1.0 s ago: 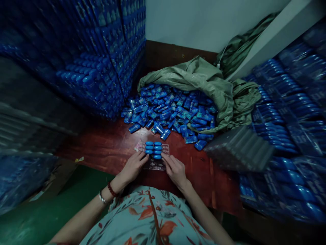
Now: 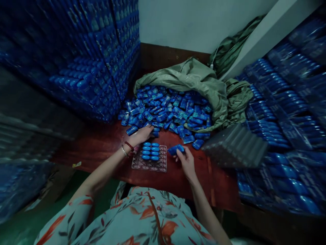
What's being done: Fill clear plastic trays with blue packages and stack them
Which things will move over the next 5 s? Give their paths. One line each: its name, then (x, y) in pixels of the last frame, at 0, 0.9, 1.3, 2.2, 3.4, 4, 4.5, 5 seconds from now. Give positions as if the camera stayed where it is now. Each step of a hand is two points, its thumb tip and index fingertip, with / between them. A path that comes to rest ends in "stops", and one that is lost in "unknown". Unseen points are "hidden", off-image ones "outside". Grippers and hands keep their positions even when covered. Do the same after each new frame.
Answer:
clear plastic tray: (150, 157) (150, 157) (150, 157) (150, 157) (149, 151) (151, 146) (155, 145) (157, 150)
small blue package: (176, 150) (155, 157) (154, 159) (153, 156) hidden hidden hidden hidden
small blue package: (153, 133) (146, 159) (146, 156) (144, 153) hidden hidden hidden hidden
small blue package: hidden hidden hidden (127, 138) (145, 159) (146, 154) (153, 157) (153, 157)
small blue package: hidden hidden hidden (171, 138) (154, 159) (154, 156) (162, 158) (162, 158)
small blue package: hidden hidden hidden hidden hidden hidden (172, 130) (177, 138)
left hand: (153, 135)/(153, 132) (140, 165)/(146, 161) (147, 165)/(149, 164) (127, 140)/(125, 139) (141, 164)/(147, 160) (142, 161)/(150, 156) (146, 157)/(155, 155) (146, 153)/(150, 145)
right hand: (175, 150)/(175, 148) (157, 165)/(150, 161) (161, 161)/(155, 155) (171, 143)/(170, 137) (157, 163)/(151, 157) (156, 162)/(151, 156) (170, 132)/(172, 124) (181, 141)/(178, 138)

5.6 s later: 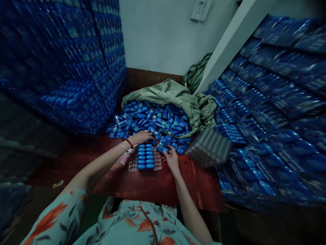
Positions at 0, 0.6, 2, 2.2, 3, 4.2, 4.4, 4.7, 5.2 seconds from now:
small blue package: (162, 149) (162, 148) (155, 145) stops
small blue package: hidden hidden hidden hidden (126, 135) (131, 151) (131, 151) (132, 148) (131, 147)
small blue package: hidden hidden hidden hidden (170, 141) (155, 154) stops
right hand: (164, 150)/(166, 145) (164, 152)/(165, 148) (163, 151)/(155, 146) (159, 150)/(153, 149) (168, 141)/(170, 136) (157, 156)/(153, 157) (155, 155)/(151, 156) (160, 150)/(157, 146) (159, 146)/(162, 140)

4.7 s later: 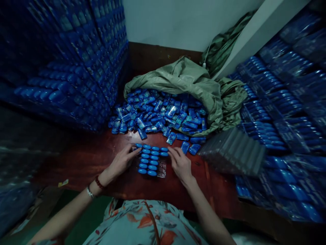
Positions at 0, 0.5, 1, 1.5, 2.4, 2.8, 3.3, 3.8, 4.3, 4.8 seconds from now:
small blue package: hidden (136, 127) (122, 153) (134, 156) stops
small blue package: (171, 139) (172, 142) (171, 162) (162, 157) stops
small blue package: hidden hidden hidden hidden (134, 132) (129, 143) (124, 161) (130, 160) (130, 157) (130, 157)
small blue package: (185, 147) (185, 147) (185, 147) (185, 147) (183, 148) (178, 167) (161, 164) (159, 158) stops
small blue package: hidden hidden hidden hidden hidden hidden hidden hidden (160, 136) (177, 153)
left hand: (135, 153)/(141, 148) (143, 134)/(142, 125) (121, 151)/(118, 145) (130, 159)/(136, 154) (137, 133)/(138, 124) (130, 146)/(131, 136) (121, 163)/(123, 159) (129, 164)/(137, 161) (142, 136)/(138, 138) (135, 135)/(136, 132)
right hand: (170, 151)/(166, 145) (167, 144)/(171, 136) (174, 165)/(172, 160) (166, 161)/(160, 157) (182, 150)/(185, 147) (177, 168)/(178, 167) (170, 168)/(162, 160) (164, 162)/(156, 157) (162, 137)/(157, 134) (175, 156)/(174, 153)

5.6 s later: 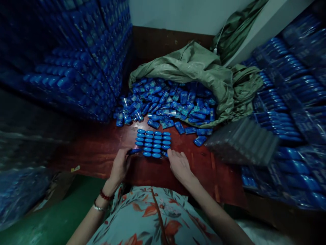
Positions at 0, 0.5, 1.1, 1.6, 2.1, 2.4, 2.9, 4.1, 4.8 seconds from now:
clear plastic tray: (152, 144) (152, 144) (152, 144) (152, 144) (152, 144) (152, 144) (152, 144) (152, 144) (145, 141)
small blue package: hidden hidden (146, 121) (145, 118) (125, 150) (127, 155) (135, 150) (135, 151) hidden
small blue package: hidden hidden (169, 124) (179, 138) (166, 158) (163, 156) (163, 155) (162, 154) hidden
left hand: (131, 154)/(133, 148) (138, 154)/(144, 152) (149, 122)/(146, 124) (146, 119)/(146, 117) (122, 155)/(120, 153) (123, 159)/(123, 156) (132, 155)/(140, 153) (137, 116)/(138, 112) unknown
right hand: (173, 156)/(168, 154) (169, 155)/(164, 150) (170, 127)/(169, 122) (180, 141)/(180, 136) (174, 163)/(168, 159) (173, 161)/(164, 157) (166, 158)/(161, 155) (179, 144)/(181, 135) (161, 129)/(163, 120)

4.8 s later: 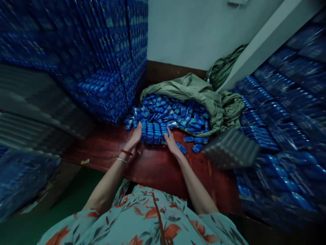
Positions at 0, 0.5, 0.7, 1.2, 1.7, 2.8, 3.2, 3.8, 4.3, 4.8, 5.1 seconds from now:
clear plastic tray: (154, 133) (152, 145) (151, 142) (150, 141) (148, 139) (145, 137) stops
small blue package: hidden hidden hidden hidden (145, 149) (145, 152) (145, 151) (145, 150) (139, 150) (134, 153) (135, 152)
small blue package: hidden hidden hidden hidden (153, 150) (155, 153) (153, 148) (153, 145) (147, 147) (146, 150) (150, 159)
right hand: (165, 132)/(167, 126) (167, 148)/(168, 140) (156, 155)/(152, 150) (153, 153)/(153, 151) (153, 152)/(151, 150) (154, 156)/(157, 152) (153, 148)/(153, 149) (158, 148)/(153, 144) (144, 150)/(142, 148) (147, 151)/(145, 147) (152, 153)/(151, 152)

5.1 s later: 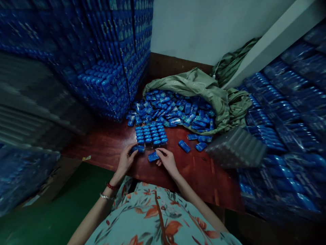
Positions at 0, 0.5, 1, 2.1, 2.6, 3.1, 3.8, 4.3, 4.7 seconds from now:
clear plastic tray: (151, 136) (151, 136) (151, 136) (151, 131) (123, 102) (75, 51) (83, 39) (88, 46) (84, 46)
small blue package: (154, 157) (151, 147) (149, 144) hidden hidden hidden hidden hidden hidden
left hand: (137, 150)/(138, 144) (133, 152)/(137, 147) (139, 149)/(142, 150) (138, 135)/(133, 126) unknown
right hand: (156, 150)/(155, 149) (153, 150)/(153, 144) (150, 146)/(147, 145) (155, 140)/(156, 129) unknown

